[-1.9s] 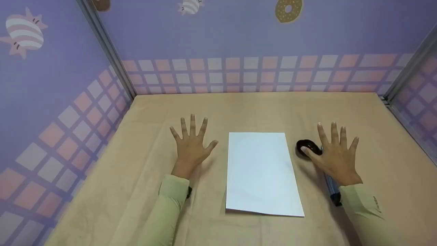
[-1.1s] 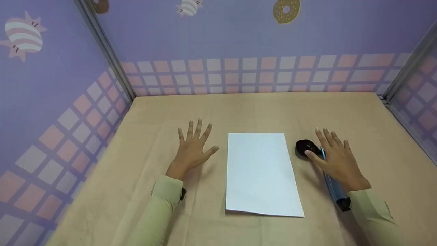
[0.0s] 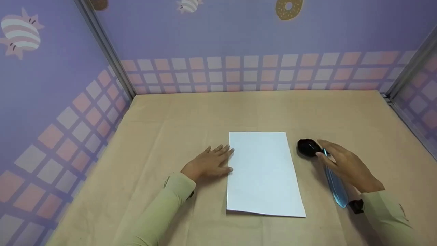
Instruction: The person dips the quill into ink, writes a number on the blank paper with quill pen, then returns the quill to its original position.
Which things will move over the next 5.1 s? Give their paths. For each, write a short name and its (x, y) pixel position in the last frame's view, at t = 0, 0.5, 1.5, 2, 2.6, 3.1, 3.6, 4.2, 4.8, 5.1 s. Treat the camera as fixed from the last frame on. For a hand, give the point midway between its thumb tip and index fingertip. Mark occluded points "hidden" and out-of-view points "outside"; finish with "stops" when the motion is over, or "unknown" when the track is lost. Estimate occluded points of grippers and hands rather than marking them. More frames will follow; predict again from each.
blue feather quill pen: (334, 178) (334, 178) (334, 178) (334, 177) (332, 177) (332, 178) (336, 172) (341, 166) (345, 162) (346, 163)
right hand: (316, 146) (318, 147) (327, 157) (325, 159) (323, 162) (324, 161) (327, 160) (330, 156) stops

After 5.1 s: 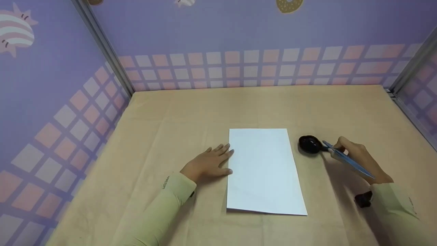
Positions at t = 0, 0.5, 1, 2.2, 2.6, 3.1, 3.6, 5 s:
blue feather quill pen: (349, 161) (349, 157) (350, 157) (345, 156) (338, 152) (327, 146) (327, 142) (335, 139)
right hand: (329, 151) (329, 149) (324, 148) (313, 146) (306, 144) (296, 140) (296, 140) (310, 142)

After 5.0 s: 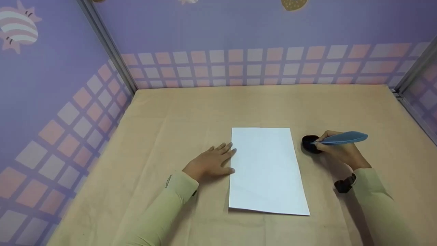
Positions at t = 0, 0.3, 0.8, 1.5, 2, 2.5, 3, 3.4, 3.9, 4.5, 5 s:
blue feather quill pen: (339, 139) (338, 139) (339, 139) (337, 135) (328, 131) (315, 129) (307, 129) (300, 128) (295, 128) stops
right hand: (314, 142) (314, 143) (315, 141) (308, 136) (299, 132) (289, 129) (282, 129) (277, 129) (274, 130) stops

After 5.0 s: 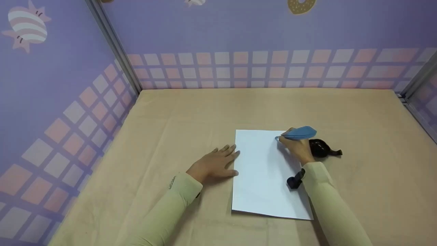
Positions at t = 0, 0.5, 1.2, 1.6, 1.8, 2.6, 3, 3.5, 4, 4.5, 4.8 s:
blue feather quill pen: (297, 134) (297, 135) (295, 135) (293, 135) (293, 135) (290, 136) (288, 136) (285, 137) (284, 138) stops
right hand: (277, 135) (277, 134) (276, 135) (274, 136) (273, 136) (271, 136) (268, 137) (265, 138) (263, 140) (261, 142) (260, 143)

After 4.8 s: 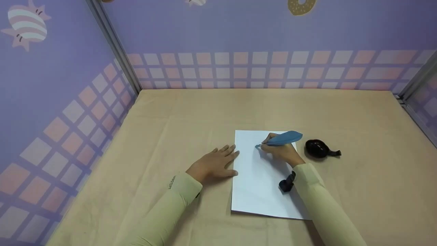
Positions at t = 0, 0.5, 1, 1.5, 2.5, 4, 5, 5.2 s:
blue feather quill pen: (281, 140) (280, 141) (277, 143) (276, 145) (274, 151) (274, 158) (275, 163) (276, 164)
right hand: (259, 144) (258, 146) (255, 149) (254, 152) (253, 161) (255, 174) (260, 181) (262, 182)

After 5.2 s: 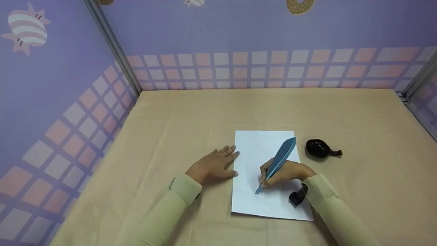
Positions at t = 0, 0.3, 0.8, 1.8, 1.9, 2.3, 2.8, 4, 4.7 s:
blue feather quill pen: (277, 165) (279, 166) (283, 167) (291, 168) (292, 168) (296, 166) (298, 163) (304, 155) (307, 151)
right hand: (262, 183) (265, 185) (271, 187) (281, 188) (282, 188) (285, 186) (289, 184) (294, 176) (297, 171)

